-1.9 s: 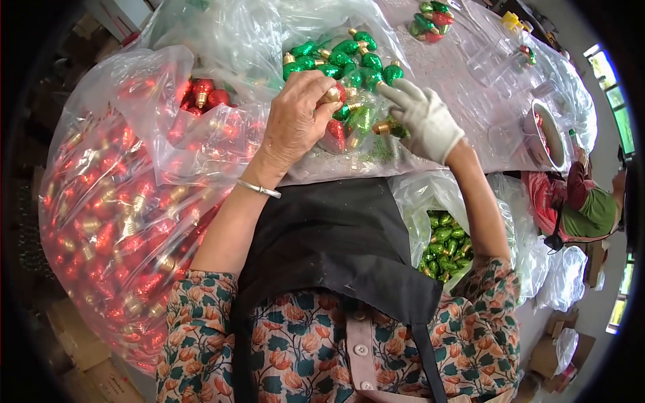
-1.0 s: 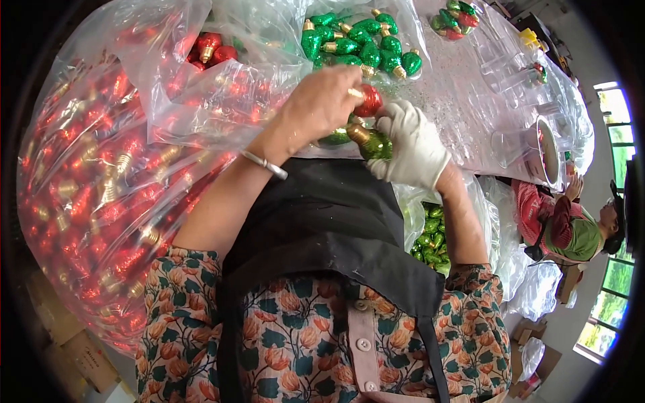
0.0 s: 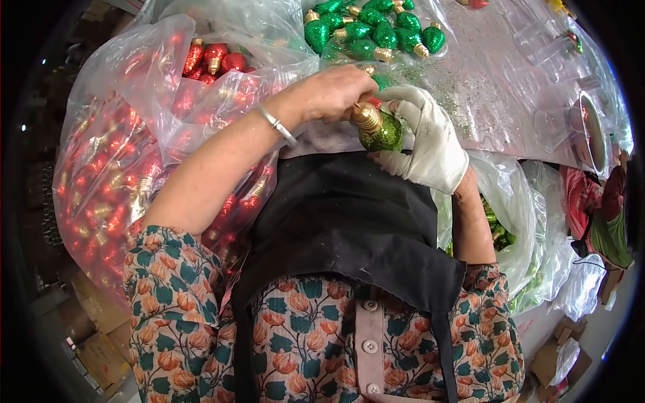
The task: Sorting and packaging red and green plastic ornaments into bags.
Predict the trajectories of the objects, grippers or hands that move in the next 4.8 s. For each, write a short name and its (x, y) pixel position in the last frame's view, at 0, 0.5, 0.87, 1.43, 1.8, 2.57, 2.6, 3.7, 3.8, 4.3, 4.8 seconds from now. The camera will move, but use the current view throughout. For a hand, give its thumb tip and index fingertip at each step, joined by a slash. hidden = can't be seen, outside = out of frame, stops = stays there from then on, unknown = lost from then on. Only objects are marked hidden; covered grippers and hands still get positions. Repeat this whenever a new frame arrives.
clear plastic tub of ornaments: (368, 111) (368, 111) (368, 111) (368, 111) (368, 111) (390, 94) (393, 94) (375, 96) (378, 99) (377, 98) (391, 104)
red glitter bulb ornament: (371, 104) (372, 106) (378, 98) (383, 114) (393, 112) (392, 105) (394, 105) (389, 105) (391, 106) (392, 106) (398, 108)
lime green glitter bulb ornament: (379, 130) (446, 73) (422, 84) (398, 59) (390, 56) (382, 63) (383, 61) (365, 57) (371, 57) (379, 62) (386, 68)
left hand: (354, 108)/(358, 96) (347, 108)/(357, 87) (362, 112)/(367, 85) (383, 112)/(378, 101) (377, 121)/(386, 104) (368, 102)/(378, 95) (370, 101)/(380, 94) (356, 104)/(367, 98) (356, 105)/(369, 100) (363, 106)/(363, 105) (377, 107)/(368, 103)
right hand: (383, 149)/(391, 108) (429, 73)/(446, 61) (413, 87)/(434, 74) (391, 70)/(403, 22) (389, 55)/(392, 33) (396, 60)/(401, 56) (395, 58)/(400, 55) (375, 79)/(386, 75) (378, 82)/(389, 76) (385, 78)/(390, 64) (394, 76)/(397, 67)

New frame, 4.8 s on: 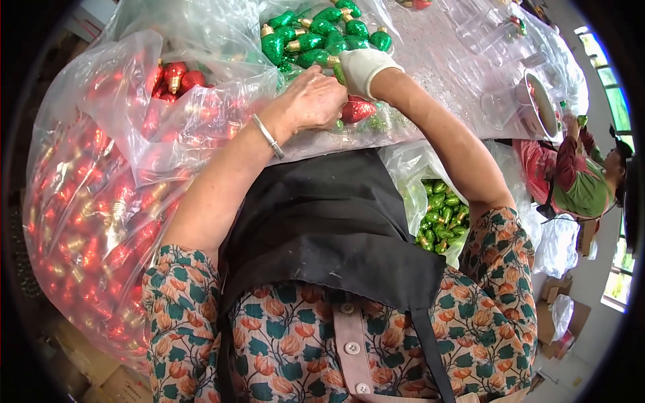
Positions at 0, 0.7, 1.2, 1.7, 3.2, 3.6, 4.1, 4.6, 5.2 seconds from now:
clear plastic tub of ornaments: (348, 107) (348, 108) (352, 108) (335, 104) stops
red glitter bulb ornament: (356, 110) (357, 111) (357, 111) (340, 100) (342, 106) (349, 116) (347, 116) (350, 117) (346, 113)
dark green glitter bulb ornament: (380, 40) (380, 40) (380, 40) (380, 40) (394, 55) (381, 82) (387, 50) (359, 70) (329, 94)
left hand: (335, 111)/(327, 108) (338, 112)/(329, 110) (337, 114)/(329, 112) (309, 109)/(304, 105) (302, 113)/(322, 108) (315, 118)/(331, 116) (313, 120)/(329, 114) (312, 119)/(334, 109) (318, 115)/(328, 111)
right hand: (349, 81)/(350, 73) (357, 86)/(364, 80) (352, 85)/(352, 78) (428, 133)/(431, 140) (389, 57)/(397, 48) (396, 64)/(392, 58) (389, 45)/(394, 38) (329, 83)/(322, 76) (331, 80)/(323, 65)

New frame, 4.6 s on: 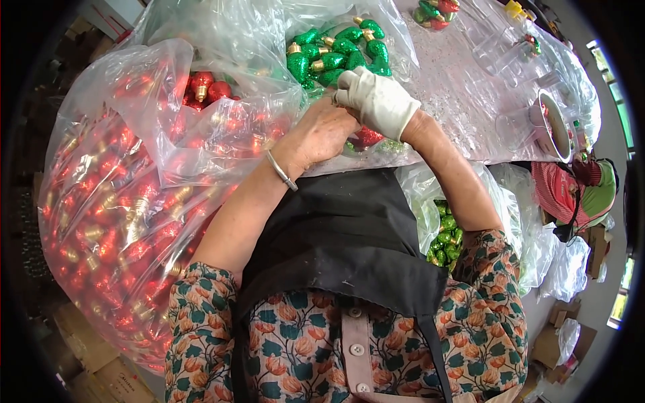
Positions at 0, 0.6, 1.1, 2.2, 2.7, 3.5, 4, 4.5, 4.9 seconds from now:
red glitter bulb ornament: (369, 136) (365, 132) (372, 128) (351, 123) stops
dark green glitter bulb ornament: (381, 90) (352, 111) (356, 104) (333, 100) (320, 93) (329, 105) (321, 108) stops
red glitter bulb ornament: hidden hidden hidden hidden hidden hidden hidden (169, 90) (196, 44)
left hand: (334, 136)/(354, 127) (339, 132)/(349, 128) (341, 133)/(349, 132) (327, 124)/(332, 116) (243, 58)/(237, 49) (178, 59)/(172, 53) (176, 79)/(170, 66) (180, 91)/(170, 72) (207, 54)/(199, 30)
right hand: (351, 102)/(345, 95) (353, 99)/(346, 84) (353, 84)/(360, 79) (338, 105)/(343, 100) (319, 105)/(330, 92) (333, 107)/(343, 102) (451, 234)/(457, 235) (442, 193)/(438, 193) (465, 193)/(465, 186)

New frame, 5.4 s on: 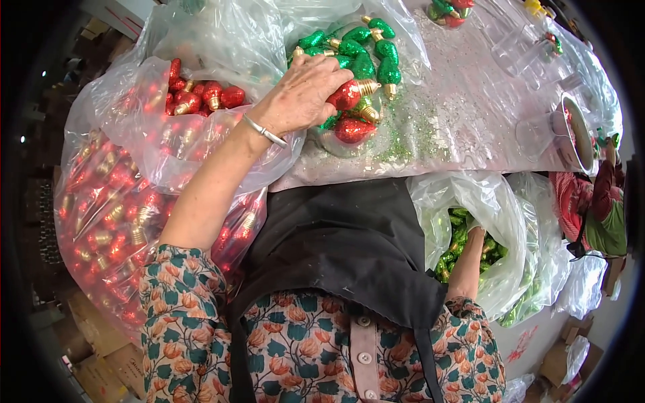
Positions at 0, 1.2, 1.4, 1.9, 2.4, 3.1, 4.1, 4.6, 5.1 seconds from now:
clear plastic tub of ornaments: (346, 123) (346, 123) (346, 123) (346, 123) (346, 123) (346, 123) (346, 123) (340, 142) (346, 137)
red glitter bulb ornament: (348, 95) (339, 81) (345, 83) (338, 76) (341, 76) hidden (346, 98) stops
lime green glitter bulb ornament: hidden (467, 184) (372, 67) (335, 84) (332, 102) (341, 132) (337, 141) (342, 144) (354, 137)
dark green glitter bulb ornament: hidden hidden hidden hidden hidden hidden (367, 86) (358, 103) (367, 102)
left hand: (331, 100)/(348, 73) (333, 98)/(337, 68) (334, 98)/(340, 72) (329, 96)/(336, 75) (324, 93)/(331, 71) (334, 115)/(334, 88) (332, 116)/(330, 78) (328, 116)/(330, 81) (339, 115)/(340, 86)
right hand: (494, 216)/(489, 202) (461, 195)/(465, 170) (375, 85)/(383, 58) (338, 83)/(347, 63) (339, 98)/(353, 81) (336, 132)/(338, 113) (356, 60)/(363, 47) (345, 73)/(362, 66) (351, 93)/(360, 83)

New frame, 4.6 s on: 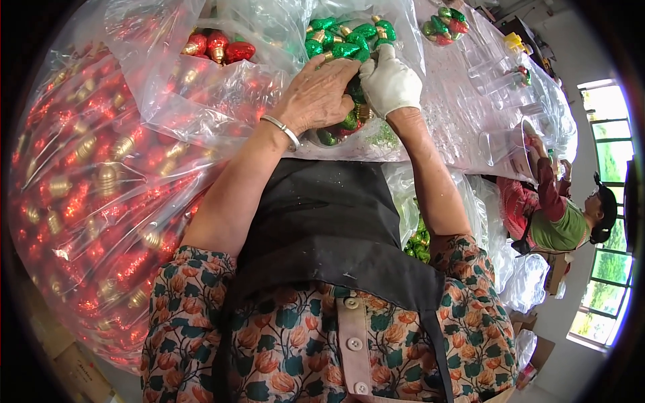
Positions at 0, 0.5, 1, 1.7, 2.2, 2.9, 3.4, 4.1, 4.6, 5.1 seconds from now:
clear plastic tub of ornaments: (343, 119) (347, 116) (354, 114) (461, 80) (441, 28) stops
red glitter bulb ornament: (350, 80) (351, 80) (352, 79) (462, 65) (445, 15) hidden hidden hidden hidden hidden
lime green glitter bulb ornament: (349, 120) (357, 116) (348, 120) (450, 71) (435, 22) hidden hidden hidden hidden hidden
dark green glitter bulb ornament: (358, 89) (368, 89) (373, 94) (477, 78) (455, 28) hidden hidden hidden hidden hidden
clear plastic tub: hidden hidden hidden hidden (488, 83) (387, 112) (368, 111) stops
left hand: (346, 91)/(356, 60) (356, 92)/(362, 67) (359, 96)/(366, 78) (360, 145)/(359, 124) (369, 152)/(363, 123) (376, 143)/(367, 134) (133, 95)/(132, 38) (196, 52)/(191, 37) (171, 23)/(175, 10) (328, 24)/(323, 18)
right hand: (370, 58)/(382, 56) (370, 76)/(376, 70) (360, 134)/(371, 126) (463, 82)/(465, 82) (493, 71)/(497, 71) (415, 109)/(419, 104) (397, 112)/(407, 102) (445, 196)/(449, 194) (394, 233)/(397, 237) (414, 215)/(417, 216)

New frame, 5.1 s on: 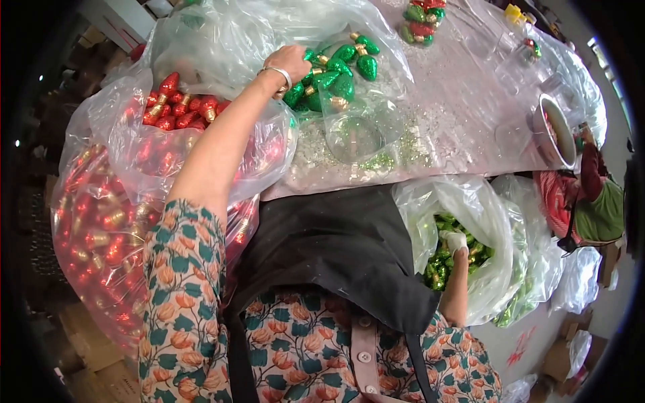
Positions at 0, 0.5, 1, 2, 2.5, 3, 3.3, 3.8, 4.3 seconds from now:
clear plastic tub: (355, 131) (355, 131) (355, 131) (340, 145) (345, 147) (341, 147) (339, 151) (344, 151) (343, 156)
lime green glitter bulb ornament: hidden (382, 93) (358, 123) (346, 146) (346, 146) (346, 146) (346, 146) (346, 146) hidden
red glitter bulb ornament: hidden hidden (344, 52) (331, 122) (328, 156) stops
dark green glitter bulb ornament: hidden hidden (386, 36) (364, 103) (390, 86) (413, 72) (401, 68) (354, 127) (356, 163)
left hand: (302, 60)/(299, 54) (309, 98)/(302, 81) (380, 58)/(367, 25) (356, 109)/(357, 81) (334, 119)/(331, 104) (325, 154)/(330, 137) (321, 147)/(324, 136) (326, 144)/(323, 135) (324, 137)/(323, 130)
right hand: (444, 230)/(450, 230) (380, 118)/(400, 76) (372, 148)/(380, 138) (367, 151)/(372, 143) (382, 126)/(385, 119) (404, 67)/(413, 63) (400, 62)/(405, 56) (347, 116)/(351, 105) (345, 161)/(346, 148)

